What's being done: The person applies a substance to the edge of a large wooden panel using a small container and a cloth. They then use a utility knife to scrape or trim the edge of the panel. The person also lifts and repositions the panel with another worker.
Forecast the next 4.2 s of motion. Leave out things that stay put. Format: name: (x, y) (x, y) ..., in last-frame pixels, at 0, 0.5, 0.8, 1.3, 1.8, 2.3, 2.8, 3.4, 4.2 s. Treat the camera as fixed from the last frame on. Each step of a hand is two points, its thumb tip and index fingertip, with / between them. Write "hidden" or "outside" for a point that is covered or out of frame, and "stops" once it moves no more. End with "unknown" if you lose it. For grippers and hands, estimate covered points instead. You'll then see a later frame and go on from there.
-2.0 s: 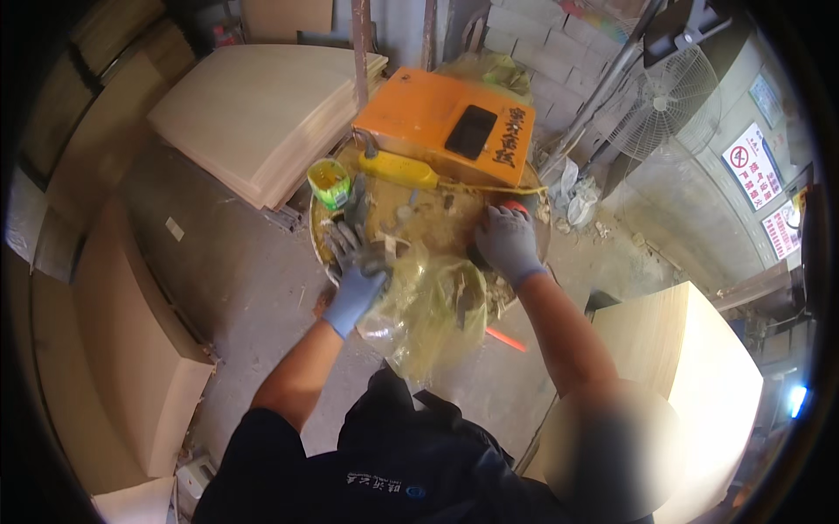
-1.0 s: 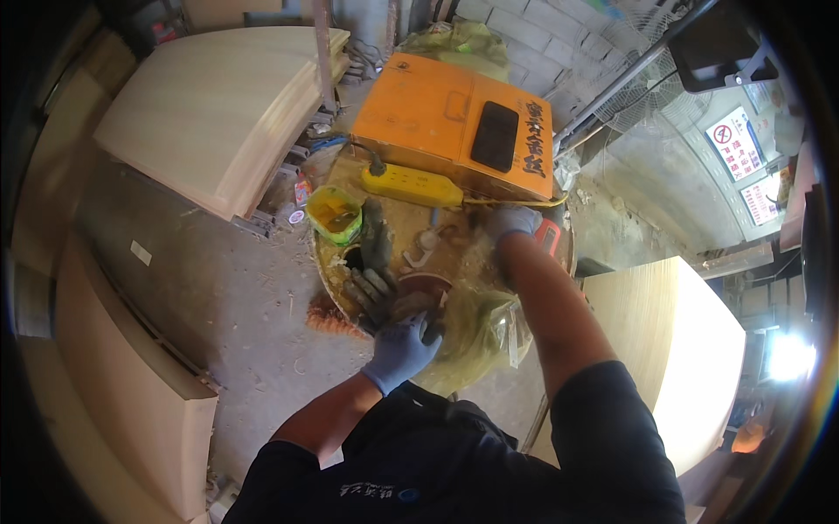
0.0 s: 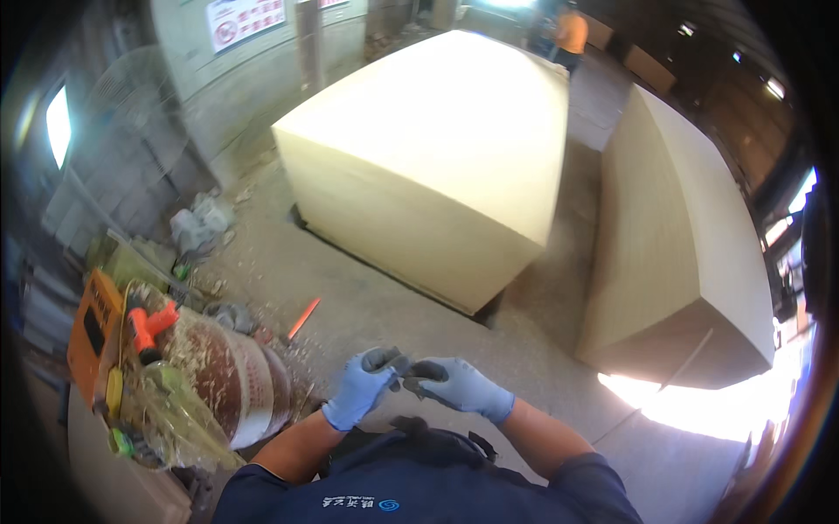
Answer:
thin metal utility knife blade: (404, 373) (589, 303) (615, 266) (603, 170) (618, 157) (594, 102) (580, 93) (572, 95) (566, 92)
left hand: (404, 361)/(405, 359) (538, 274)/(537, 272) (597, 247)/(594, 247) (599, 186)/(594, 187) (600, 130)/(596, 132) (593, 105)/(591, 106) (579, 95)/(577, 95) (574, 96)/(571, 95) (566, 97)/(563, 94)
right hand: (413, 382)/(411, 379) (592, 299)/(585, 293) (615, 258)/(609, 258) (605, 170)/(602, 172) (618, 156)/(617, 157) (598, 99)/(596, 100) (584, 92)/(582, 93) (573, 95)/(571, 94) (568, 91)/(567, 90)

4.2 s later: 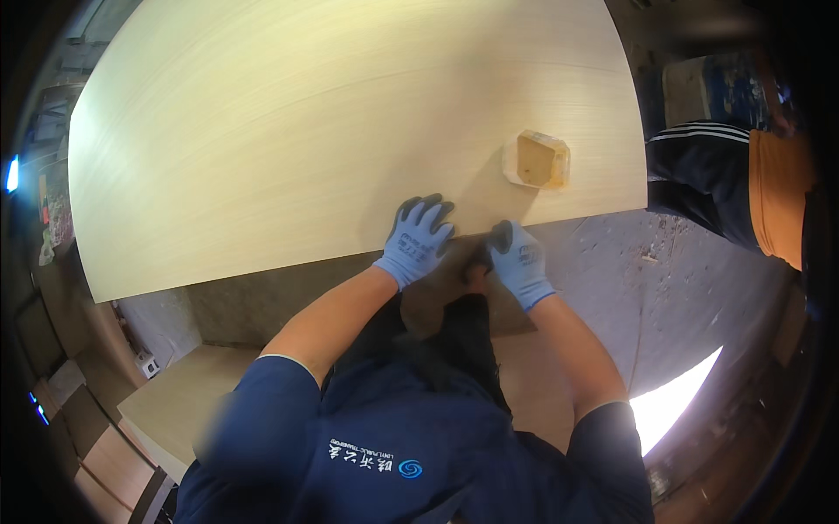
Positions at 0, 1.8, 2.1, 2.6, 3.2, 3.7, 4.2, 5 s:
thin metal utility knife blade: (472, 236) (449, 236) (453, 239) (433, 245) (434, 246) (423, 246) hidden hidden
left hand: (445, 244)/(447, 229) (433, 228)/(449, 242) (437, 231)/(449, 240) (419, 237)/(434, 240) (416, 238)/(431, 246) (403, 233)/(422, 245) (382, 226)/(393, 242) (375, 241)/(388, 260)
right hand: (491, 241)/(499, 237) (460, 240)/(471, 231) (464, 243)/(474, 236) (450, 248)/(457, 243) (444, 252)/(452, 240) (442, 252)/(448, 244) (589, 280)/(586, 277) (635, 202)/(630, 201)

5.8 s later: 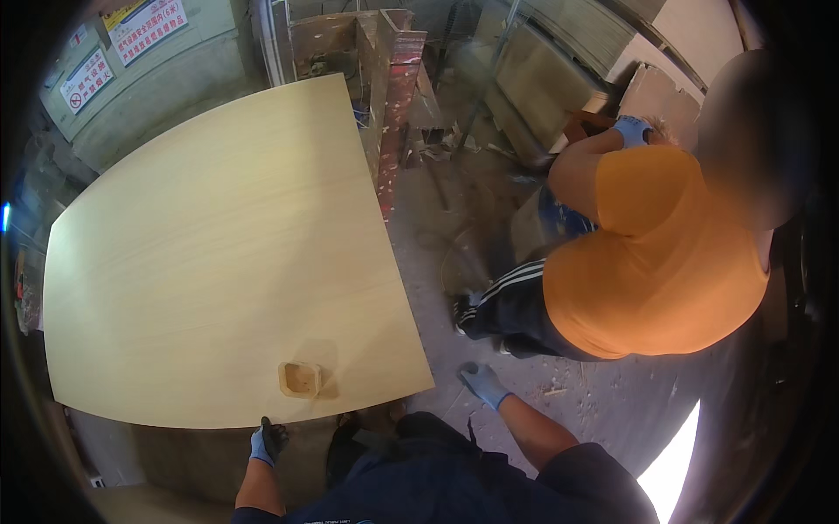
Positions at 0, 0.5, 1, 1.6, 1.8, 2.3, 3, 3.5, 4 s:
left hand: (261, 415)/(272, 428) (277, 415)/(289, 424) (283, 412)/(293, 420) (280, 411)/(300, 418) stops
right hand: (459, 372)/(459, 372) (325, 386)/(326, 376) (311, 374)/(319, 369) (312, 363)/(321, 355) (313, 362)/(319, 354) (314, 356)/(321, 347) (288, 414)/(294, 405) (293, 413)/(299, 404) (288, 376)/(292, 366)

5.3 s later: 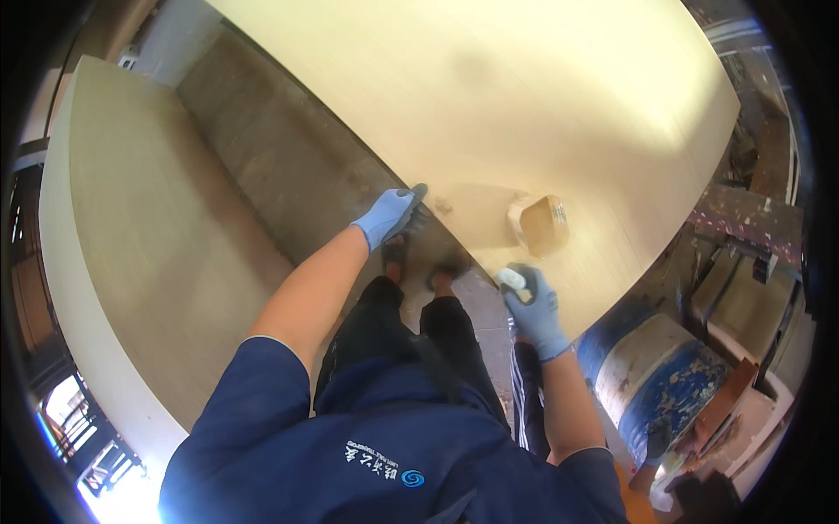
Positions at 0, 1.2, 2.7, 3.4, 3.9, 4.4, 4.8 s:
small white glue bottle: (511, 279) (460, 231) (485, 214) (460, 215) stops
left hand: (424, 183)/(424, 210) (442, 187)/(438, 213) stops
right hand: (505, 289)/(517, 270) (453, 238)/(472, 233) (475, 224)/(491, 209) (459, 228)/(469, 207) stops

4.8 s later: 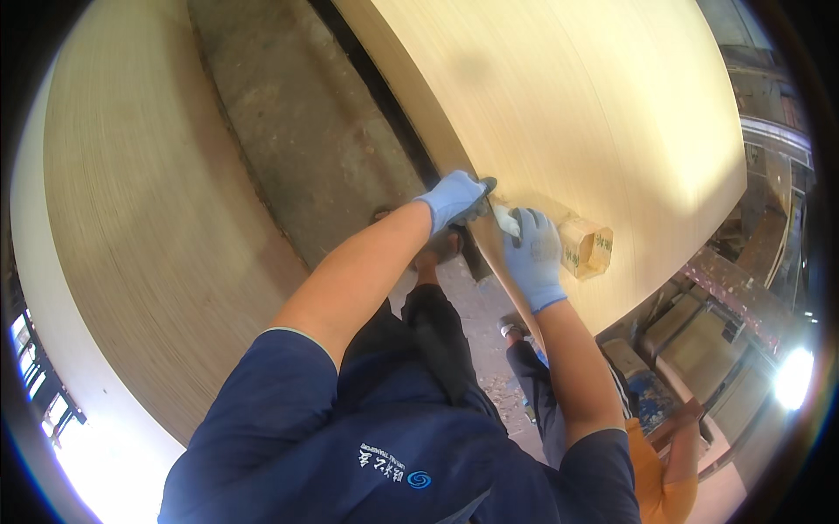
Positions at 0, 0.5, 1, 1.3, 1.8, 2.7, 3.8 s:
small white glue bottle: (506, 220) (504, 215) (503, 214) (502, 213) (518, 246) (502, 235) (503, 233)
right hand: (509, 226)/(514, 211) (507, 226)/(512, 207) (509, 227)/(514, 208) (507, 226)/(511, 207) (510, 256)/(523, 238) (498, 245)/(511, 240) (500, 243)/(512, 240)

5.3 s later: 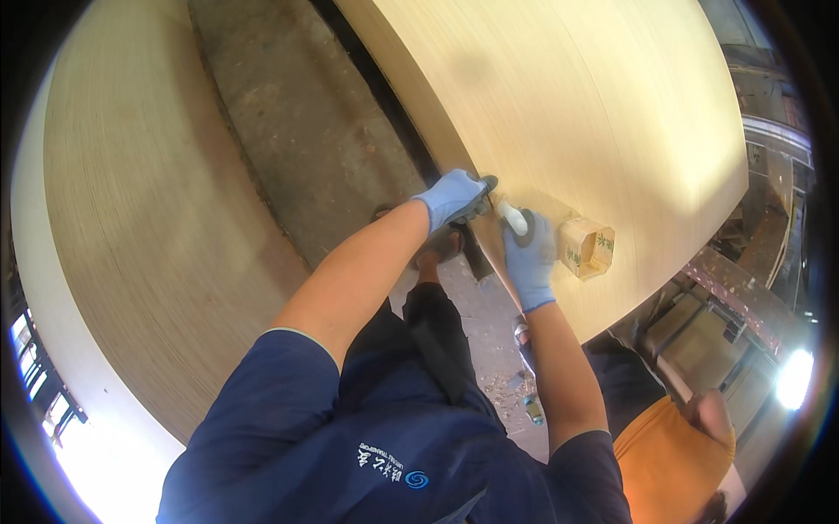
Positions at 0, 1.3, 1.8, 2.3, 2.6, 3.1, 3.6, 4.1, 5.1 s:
small white glue bottle: (513, 217) (510, 222) (504, 210) (517, 233) (598, 267) (589, 257) stops
right hand: (507, 226)/(521, 210) (509, 228)/(516, 212) (505, 223)/(514, 208) (514, 236)/(524, 225) (581, 265)/(594, 259) (589, 276)/(600, 270) (487, 251)/(501, 232) stops

